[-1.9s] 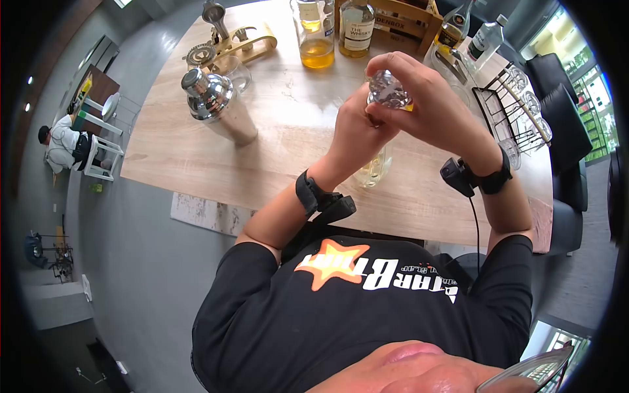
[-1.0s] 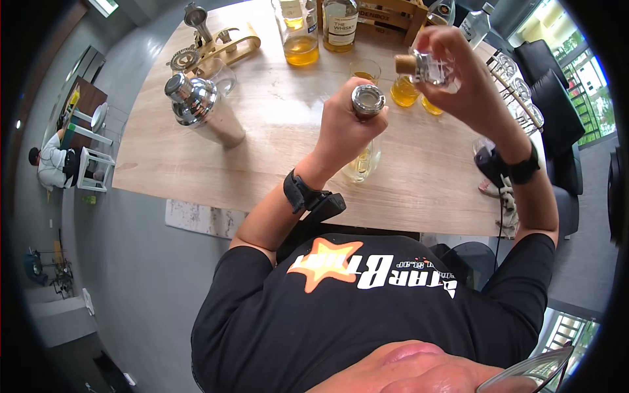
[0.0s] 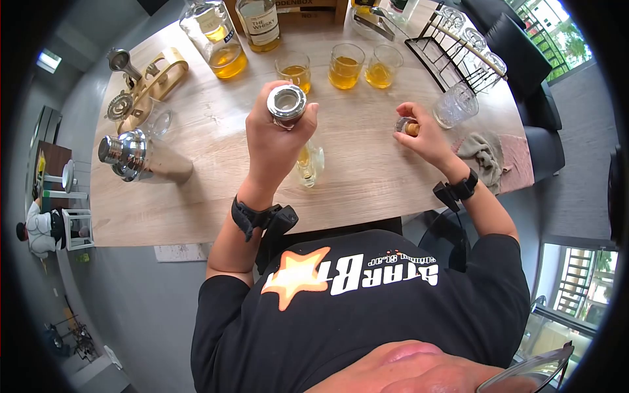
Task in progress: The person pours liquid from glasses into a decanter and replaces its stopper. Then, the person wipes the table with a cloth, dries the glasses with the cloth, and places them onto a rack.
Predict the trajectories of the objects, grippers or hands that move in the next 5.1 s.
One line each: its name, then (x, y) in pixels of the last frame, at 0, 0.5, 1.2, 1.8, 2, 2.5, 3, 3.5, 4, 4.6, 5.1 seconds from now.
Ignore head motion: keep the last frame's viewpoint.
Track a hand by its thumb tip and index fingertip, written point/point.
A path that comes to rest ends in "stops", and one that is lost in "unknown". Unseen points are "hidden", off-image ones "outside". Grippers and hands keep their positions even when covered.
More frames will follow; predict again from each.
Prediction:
clear glass decanter: (306, 155) (305, 155) (301, 156) (294, 151) (293, 152) (291, 153) (290, 154) (290, 155) (289, 156) (290, 157) (296, 156)
cut glass tumbler: (382, 68) (382, 68) (383, 73) (329, 67) (314, 69) (309, 69) (303, 71) (302, 72) (302, 75) (276, 91) (259, 106)
left hand: (315, 106)/(297, 91) (317, 108)/(297, 90) (315, 113)/(295, 93) (301, 124)/(287, 92) (302, 124)/(289, 93) (303, 125)/(288, 91) (301, 122)/(288, 96) (300, 123)/(287, 96) (301, 123)/(288, 97) (302, 125)/(288, 102) (305, 128)/(293, 102)
right hand: (397, 135)/(400, 111) (398, 136)/(403, 103) (379, 71)/(392, 54) (345, 108)/(319, 34) (335, 113)/(301, 38) (335, 96)/(284, 44) (333, 89)/(276, 44) (332, 87)/(274, 47) (340, 84)/(266, 51) (321, 83)/(242, 71) (301, 90)/(211, 83)

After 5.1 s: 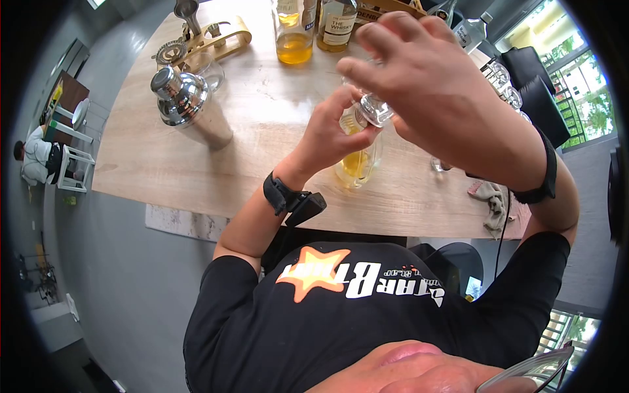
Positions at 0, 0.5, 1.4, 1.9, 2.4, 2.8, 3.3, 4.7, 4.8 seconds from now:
cut glass tumbler: (378, 96) (451, 109) (448, 104) hidden hidden hidden hidden hidden hidden
cut glass tumbler: (412, 87) (412, 87) (412, 87) (416, 81) (435, 70) (412, 72) (408, 75) (404, 82) (403, 83)
right hand: (404, 98)/(345, 58) (449, 115)/(464, 87) (394, 91)/(430, 76) (399, 91)/(413, 72) (411, 116)/(415, 58) (409, 120)/(408, 57) (415, 117)/(407, 55) (424, 114)/(401, 55) (424, 113)/(400, 55)

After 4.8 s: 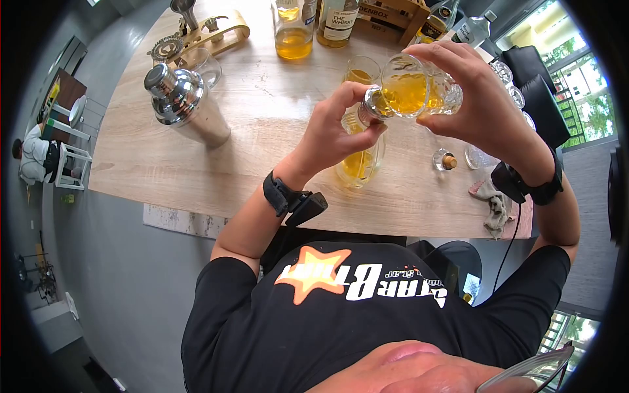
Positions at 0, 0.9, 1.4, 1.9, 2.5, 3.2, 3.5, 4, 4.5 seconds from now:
cut glass tumbler: (420, 86) (414, 88) (400, 89) (387, 91) (413, 105) (407, 115) stops
cut glass tumbler: (362, 72) (362, 72) (362, 72) (362, 72) (362, 72) (362, 72) (359, 75) (387, 54) (421, 81)
right hand: (430, 114)/(408, 52) (435, 106)/(401, 51) (434, 96)/(389, 50) (413, 88)/(373, 53) (397, 110)/(415, 86) (372, 91)/(399, 43) (356, 90)/(368, 54) (384, 72)/(389, 29) (424, 115)/(405, 49)

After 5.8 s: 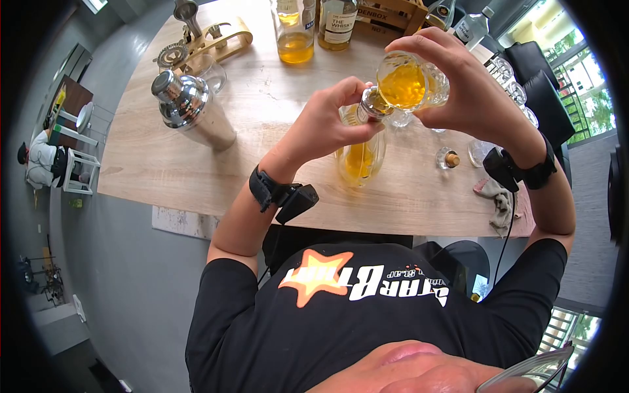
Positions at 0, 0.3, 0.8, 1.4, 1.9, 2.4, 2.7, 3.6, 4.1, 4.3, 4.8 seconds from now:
crystal stopper with cork: (447, 158) (447, 158) (447, 158) (447, 158) (447, 158) (447, 158) (447, 158) (447, 158) (452, 101) (406, 76) (388, 83)
cut glass tumbler: (411, 82) (408, 82) (406, 82) (400, 81) (386, 62) (378, 50) (356, 69) stops
right hand: (423, 107)/(391, 50) (423, 104)/(387, 51) (427, 99)/(385, 50) (415, 91)/(372, 53) (384, 102)/(352, 93) (377, 66)/(385, 20) (354, 83)/(365, 51) (448, 168)/(461, 140) (440, 118)/(451, 88) (394, 94)/(407, 46) (372, 106)/(389, 63)

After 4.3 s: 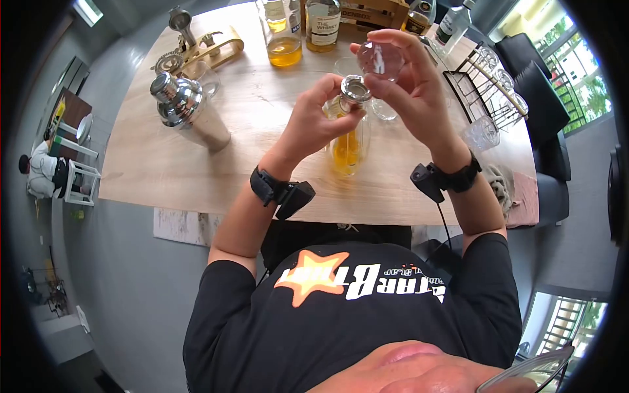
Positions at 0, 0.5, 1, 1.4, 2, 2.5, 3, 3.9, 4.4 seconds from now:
clear glass decanter: (347, 138) (345, 138) (344, 139) (342, 138) (345, 138) (353, 139) (308, 126) (263, 105) (262, 72)
crystal stopper with cork: (379, 61) (363, 69) (356, 74) (357, 71) (357, 74) (354, 77) (258, 47) (204, 53) (224, 17)
grey and pink cloth: (496, 192) (496, 192) (496, 192) (496, 192) (494, 183) (493, 181) (400, 180) (279, 75) (355, 156)
left hand: (361, 112)/(355, 94) (361, 112)/(353, 94) (360, 113)/(353, 92) (360, 112)/(356, 88) (366, 114)/(358, 89) (364, 114)/(358, 98) (293, 89)/(288, 65) (247, 82)/(234, 67) (253, 39)/(240, 43)
right hand: (370, 79)/(378, 34) (351, 92)/(363, 51) (360, 103)/(353, 60) (361, 97)/(336, 57) (348, 109)/(352, 40) (490, 186)/(503, 177) (390, 218)/(381, 195) (245, 102)/(240, 85) (355, 193)/(340, 168)

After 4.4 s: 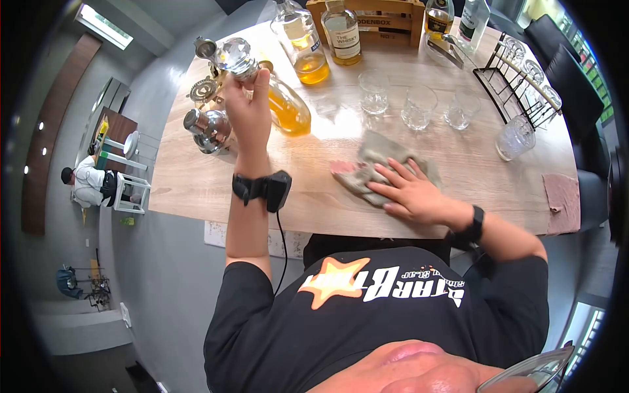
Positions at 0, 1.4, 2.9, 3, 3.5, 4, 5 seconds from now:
clear glass decanter: (280, 101) (283, 80) stops
crystal stopper with cork: (234, 56) (244, 43) (249, 39) stops
grey and pink cloth: (383, 171) (387, 199) (480, 227) (492, 229) (508, 217) (518, 230) (507, 206)
left hand: (267, 70)/(257, 74) (272, 51)/(233, 58) (469, 214)/(483, 204) (471, 217)/(475, 207) (485, 214)/(492, 201) (505, 228)/(492, 225) (432, 179)/(434, 166)
right hand: (386, 207)/(372, 183) (372, 235)/(360, 208) (507, 221)/(500, 211) (510, 223)/(509, 212) (537, 216)/(533, 209) (551, 222)/(546, 226) (498, 206)/(511, 181)

